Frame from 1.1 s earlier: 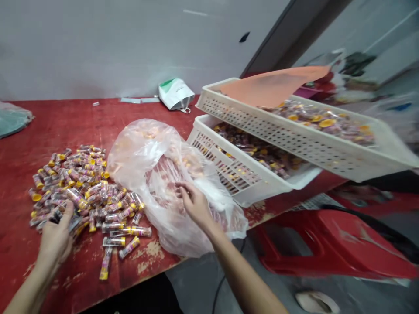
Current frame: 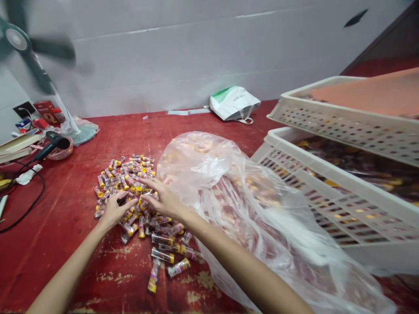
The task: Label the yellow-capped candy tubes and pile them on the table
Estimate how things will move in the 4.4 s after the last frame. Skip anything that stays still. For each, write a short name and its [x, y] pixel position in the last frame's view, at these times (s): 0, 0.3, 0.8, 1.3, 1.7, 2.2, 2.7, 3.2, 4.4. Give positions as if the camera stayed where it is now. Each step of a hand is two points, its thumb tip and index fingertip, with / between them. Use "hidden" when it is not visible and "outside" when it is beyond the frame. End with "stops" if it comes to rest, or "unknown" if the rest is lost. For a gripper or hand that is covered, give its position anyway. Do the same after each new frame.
translucent plastic bag: [252, 218] [252, 218] [252, 218] [252, 218] [252, 218] [252, 218] [252, 218] [237, 215] [246, 227]
small bunch of yellow-capped candy tubes: [124, 200] [128, 209] [129, 206] [130, 208] [130, 209] [130, 210] [124, 208] [118, 202] [141, 251]
yellow-capped candy tube: hidden [142, 195] [146, 197] [147, 199] [147, 199] [148, 204] hidden hidden hidden
left hand: [136, 199]/[134, 197] [141, 207]/[138, 201] [144, 209]/[141, 201] [147, 211]/[143, 203] [147, 211]/[143, 205] [143, 213]/[141, 202] [134, 208]/[132, 200] [133, 200]/[129, 196] [155, 243]/[150, 236]
right hand: [144, 197]/[138, 181] [142, 200]/[138, 187] [145, 206]/[143, 197] [146, 207]/[144, 201] [146, 207]/[145, 201] [152, 204]/[142, 200] [191, 187]/[183, 183] [258, 159]/[258, 160] [159, 250]/[163, 244]

